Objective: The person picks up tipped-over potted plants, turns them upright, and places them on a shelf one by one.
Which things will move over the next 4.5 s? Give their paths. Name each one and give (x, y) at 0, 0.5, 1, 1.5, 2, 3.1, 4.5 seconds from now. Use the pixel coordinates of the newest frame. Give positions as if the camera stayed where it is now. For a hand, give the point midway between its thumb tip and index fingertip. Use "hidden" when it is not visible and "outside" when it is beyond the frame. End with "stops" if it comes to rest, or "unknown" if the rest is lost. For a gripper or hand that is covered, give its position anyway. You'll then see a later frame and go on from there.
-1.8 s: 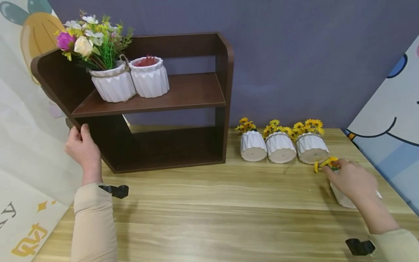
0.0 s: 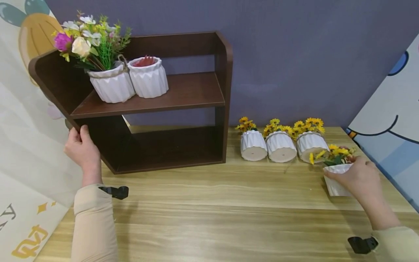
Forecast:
white ribbed pot with sunflowers and mixed flowers: (340, 177) (339, 172) (340, 171) (339, 172) (338, 171) (302, 143) (206, 109)
right hand: (346, 168) (349, 173) (348, 169) (347, 166) (347, 163) (308, 125) (210, 91)

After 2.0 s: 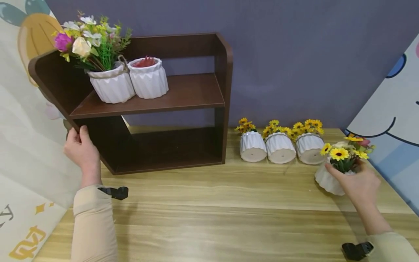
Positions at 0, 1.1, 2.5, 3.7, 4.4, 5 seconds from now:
white ribbed pot with sunflowers and mixed flowers: (338, 172) (302, 142) (210, 109) (186, 86) (184, 77) (183, 73)
right hand: (346, 164) (308, 126) (210, 92) (181, 71) (180, 60) (183, 53)

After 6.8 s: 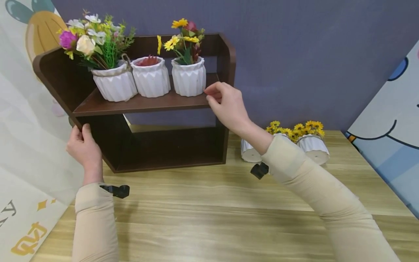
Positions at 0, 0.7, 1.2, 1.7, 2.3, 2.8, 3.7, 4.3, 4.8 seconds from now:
right hand: (209, 93) (232, 112) (246, 123) (254, 131) (254, 135) (250, 135) (251, 143) (258, 154) (260, 152)

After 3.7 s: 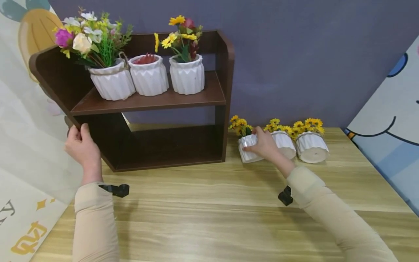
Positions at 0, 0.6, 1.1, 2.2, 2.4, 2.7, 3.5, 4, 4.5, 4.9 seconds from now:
small white pot of yellow sunflowers: (249, 144) (252, 149) (252, 151) (251, 152) (251, 154) (247, 159) (206, 167) (182, 160) (172, 156) (168, 152)
right hand: (251, 141) (257, 152) (259, 150) (250, 148) (250, 150) (246, 153) (203, 164) (179, 156) (170, 151) (166, 150)

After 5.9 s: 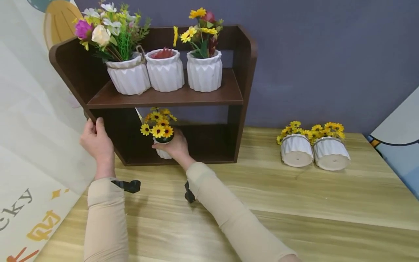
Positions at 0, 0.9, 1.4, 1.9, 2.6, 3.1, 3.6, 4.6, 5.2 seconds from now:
right hand: (162, 136) (164, 134) (171, 140) (178, 142) (208, 150) (240, 155) (269, 143) (290, 140) (293, 140)

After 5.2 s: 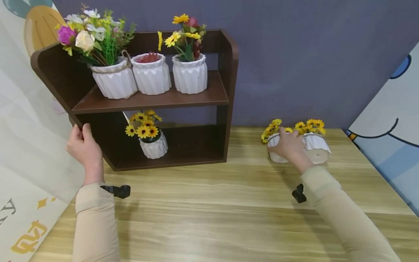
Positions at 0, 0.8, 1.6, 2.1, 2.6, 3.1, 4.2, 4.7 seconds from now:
small white pot of yellow sunflowers: (278, 143) (276, 145) (274, 148) (274, 148) (274, 147) (270, 152) (221, 175) (199, 165)
right hand: (278, 138) (282, 146) (281, 153) (281, 142) (277, 145) (274, 148) (221, 172) (198, 164)

